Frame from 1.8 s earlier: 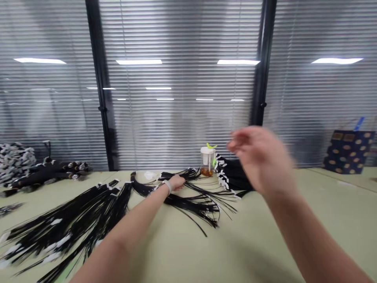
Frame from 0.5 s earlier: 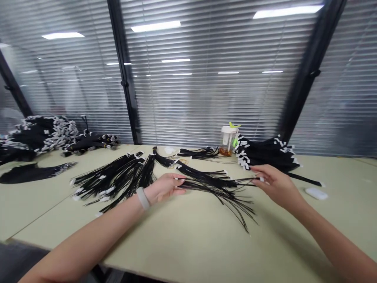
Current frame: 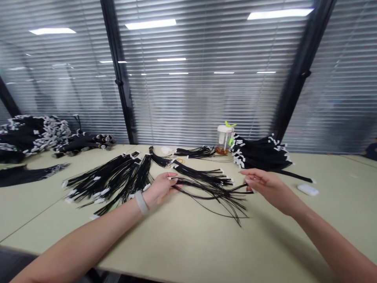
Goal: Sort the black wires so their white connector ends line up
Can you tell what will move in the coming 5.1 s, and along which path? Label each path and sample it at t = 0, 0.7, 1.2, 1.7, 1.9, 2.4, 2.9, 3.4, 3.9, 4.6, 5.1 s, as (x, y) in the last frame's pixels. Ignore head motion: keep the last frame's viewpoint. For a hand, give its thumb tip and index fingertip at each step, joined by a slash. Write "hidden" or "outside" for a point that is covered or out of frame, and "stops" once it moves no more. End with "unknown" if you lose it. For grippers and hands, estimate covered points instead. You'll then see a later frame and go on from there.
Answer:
black wire bundle with white connectors: (207, 191) (197, 195) (201, 183) (217, 204) (216, 208) (211, 217) (227, 227) (213, 209) (215, 210) (222, 215) (219, 217)
left hand: (179, 181)/(176, 176) (171, 167)/(169, 163) (177, 169)/(175, 162) (189, 212)/(200, 205) (194, 221)/(196, 213) (192, 230)/(201, 218) (193, 237)/(213, 228) (192, 208)/(203, 207) (192, 198)/(196, 203) (199, 214)/(200, 201) (197, 195)/(190, 203)
right hand: (246, 179)/(240, 173) (233, 215)/(226, 203) (236, 204)/(235, 200) (247, 178)/(241, 161) (256, 174)/(246, 157) (244, 190)/(233, 173) (243, 193)/(233, 178) (259, 177)/(252, 158) (241, 179)/(241, 186) (280, 164)/(256, 168) (228, 197)/(232, 202)

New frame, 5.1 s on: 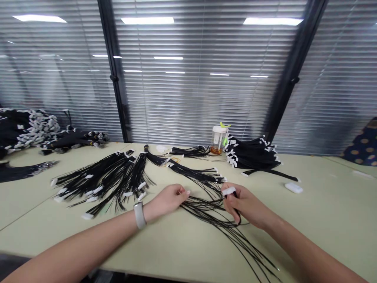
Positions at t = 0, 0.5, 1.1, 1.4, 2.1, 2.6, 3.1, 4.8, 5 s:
black wire bundle with white connectors: (212, 214) (207, 219) (201, 228) (201, 224) (198, 220) (199, 221) (198, 219) (199, 233) (198, 228)
left hand: (191, 193)/(184, 201) (190, 184)/(183, 196) (191, 187)/(189, 201) (190, 188)/(188, 204) (185, 183)/(183, 197) (185, 184)/(183, 197) (189, 186)/(178, 200) (190, 192)/(188, 209) (189, 189)/(187, 205)
right hand: (221, 194)/(224, 199) (208, 183)/(200, 191) (186, 182)/(182, 176) (203, 189)/(199, 190) (212, 190)/(213, 190) (201, 210)/(202, 215) (226, 189)/(224, 193) (204, 205)/(208, 204) (203, 218)/(222, 231)

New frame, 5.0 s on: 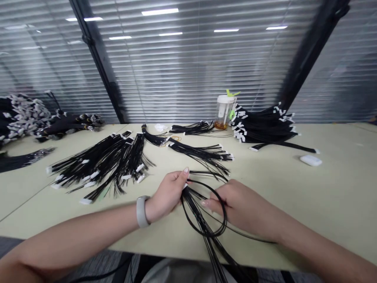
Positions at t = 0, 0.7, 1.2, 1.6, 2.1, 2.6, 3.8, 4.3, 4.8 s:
black wire bundle with white connectors: (202, 210) (203, 210) (205, 211) (206, 211) (203, 215) (204, 217) (205, 215) (202, 209) (203, 208)
right hand: (207, 201)/(229, 213) (223, 192)/(233, 205) (242, 154)/(234, 146) (226, 162)/(223, 160) (213, 180)/(201, 175) (209, 184)/(211, 192) (211, 187)/(211, 181) (210, 203)/(224, 217) (201, 202)/(208, 215)

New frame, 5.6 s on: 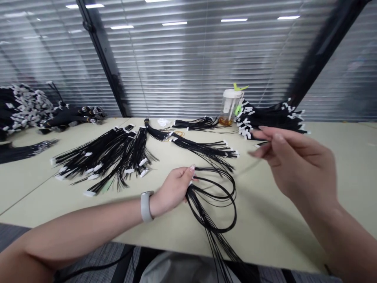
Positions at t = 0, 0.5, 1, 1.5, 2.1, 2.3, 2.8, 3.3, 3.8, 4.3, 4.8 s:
black wire bundle with white connectors: (210, 204) (208, 209) (209, 212) (208, 211) (208, 206) (209, 206) (210, 208) (210, 208) (209, 210) (209, 212) (211, 219)
left hand: (197, 165)/(196, 182) (197, 167)/(196, 185) (199, 168)/(196, 187) (198, 169)/(196, 186) (196, 167)/(196, 182) (197, 166)/(196, 183) (199, 167)/(196, 185) (197, 166)/(197, 184) (197, 167)/(196, 185) (198, 169)/(197, 187) (201, 175)/(197, 189)
right hand: (265, 140)/(258, 129) (216, 177)/(215, 183) (213, 177)/(212, 183) (212, 182)/(216, 177) (203, 201)/(211, 217) (207, 199)/(212, 212) (232, 191)/(240, 202) (276, 145)/(269, 128) (219, 178)/(223, 187) (218, 178)/(220, 187) (210, 180)/(211, 190)

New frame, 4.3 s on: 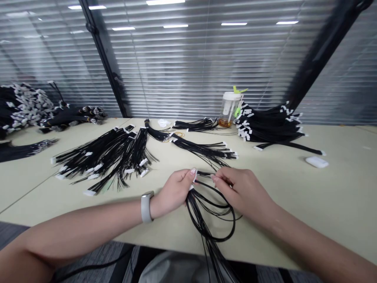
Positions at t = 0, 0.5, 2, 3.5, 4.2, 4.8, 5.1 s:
right hand: (218, 178)/(220, 187) (210, 180)/(211, 190) (209, 201)/(213, 212) (215, 183)/(216, 192) (210, 181)/(213, 192) (211, 181)/(215, 192) (212, 183)/(214, 192)

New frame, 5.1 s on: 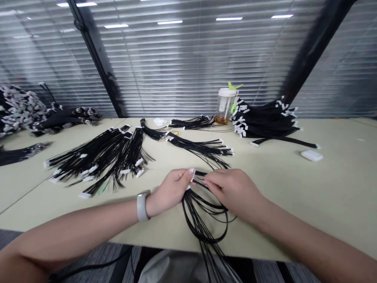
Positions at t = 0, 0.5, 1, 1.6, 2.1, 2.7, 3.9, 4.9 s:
black wire bundle with white connectors: (204, 215) (204, 214) (204, 220) (204, 222) (202, 202) (204, 205) (204, 204) (207, 215)
left hand: (196, 169)/(195, 187) (197, 169)/(194, 187) (199, 173)/(195, 190) (199, 176)/(195, 192) (192, 163)/(192, 179) (194, 165)/(192, 181) (191, 165)/(190, 181) (197, 173)/(194, 188)
right hand: (208, 180)/(211, 189) (210, 180)/(212, 189) (210, 183)/(213, 191) (206, 185)/(207, 192) (213, 178)/(223, 181) (203, 202)/(209, 212) (215, 175)/(222, 187) (204, 180)/(211, 195)

